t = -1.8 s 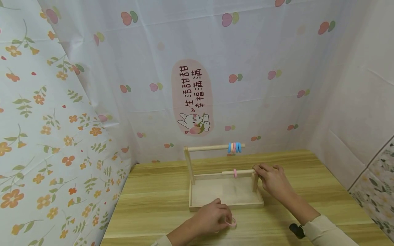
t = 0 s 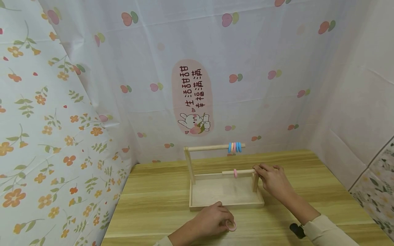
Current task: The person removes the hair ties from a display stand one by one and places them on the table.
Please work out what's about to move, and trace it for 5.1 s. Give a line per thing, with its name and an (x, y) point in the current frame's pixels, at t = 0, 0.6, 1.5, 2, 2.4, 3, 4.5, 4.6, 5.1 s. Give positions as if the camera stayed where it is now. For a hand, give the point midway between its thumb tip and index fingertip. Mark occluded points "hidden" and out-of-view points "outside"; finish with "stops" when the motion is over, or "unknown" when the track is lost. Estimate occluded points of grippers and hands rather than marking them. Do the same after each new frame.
left hand: (234, 227) (236, 222) (230, 203) (226, 194) (224, 188) (221, 179) (233, 174) (233, 174) (238, 174)

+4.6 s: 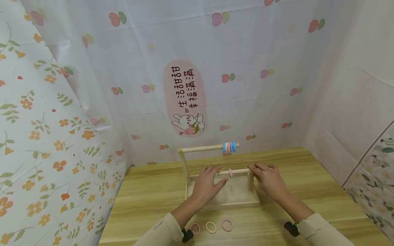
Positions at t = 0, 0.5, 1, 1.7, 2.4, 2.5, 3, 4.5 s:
pink hair tie: (231, 173) (231, 173) (230, 174) (224, 172) (219, 173) (218, 173) (215, 174) (216, 189)
left hand: (228, 174) (233, 174) (234, 174) (228, 173) (222, 173) (221, 173) (219, 174) (219, 192)

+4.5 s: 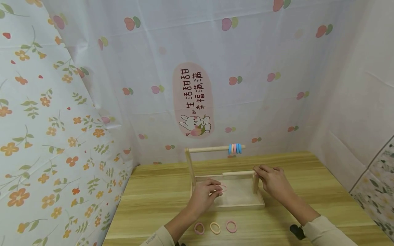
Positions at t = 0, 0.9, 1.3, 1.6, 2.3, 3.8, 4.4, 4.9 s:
pink hair tie: (222, 189) (239, 207) (245, 217) (248, 224) (249, 228) stops
left hand: (224, 193) (243, 214) (247, 222) (249, 228) (252, 231) (238, 204) (220, 187) (206, 177)

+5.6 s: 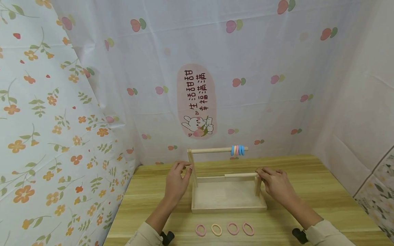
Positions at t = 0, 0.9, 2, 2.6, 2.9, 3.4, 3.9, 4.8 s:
blue hair tie: (243, 150) (243, 150) (243, 150) (243, 150) (243, 150) (243, 149) (246, 148) (256, 157)
left hand: (194, 167) (193, 150) stops
right hand: (261, 175) (261, 176) (259, 167) (250, 153) (246, 151) (244, 149) (247, 149) (256, 157)

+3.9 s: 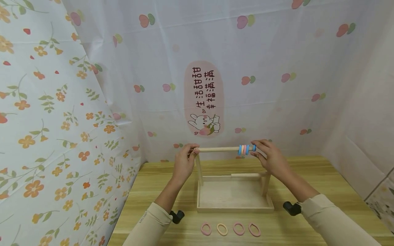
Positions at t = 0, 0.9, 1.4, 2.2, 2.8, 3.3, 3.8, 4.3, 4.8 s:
blue hair tie: (254, 148) (263, 157) (261, 165) (252, 172) (246, 179) (240, 186) (237, 196) (240, 205) (250, 216)
right hand: (255, 149) (264, 158) (262, 165) (252, 173) (246, 181) (240, 189) (236, 198) (239, 207) (250, 218)

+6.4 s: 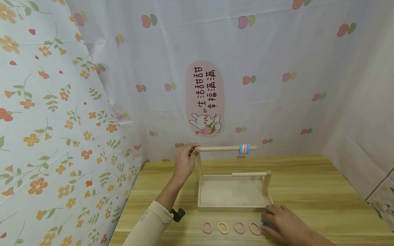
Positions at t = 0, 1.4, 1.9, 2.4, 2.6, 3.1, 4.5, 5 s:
blue hair tie: (249, 149) (249, 149) (249, 149) (248, 149) (249, 148) (255, 148) (264, 157) (264, 164)
right hand: (263, 226) (260, 163) (253, 154) (249, 150) (250, 150) (255, 149) (264, 158) (262, 164)

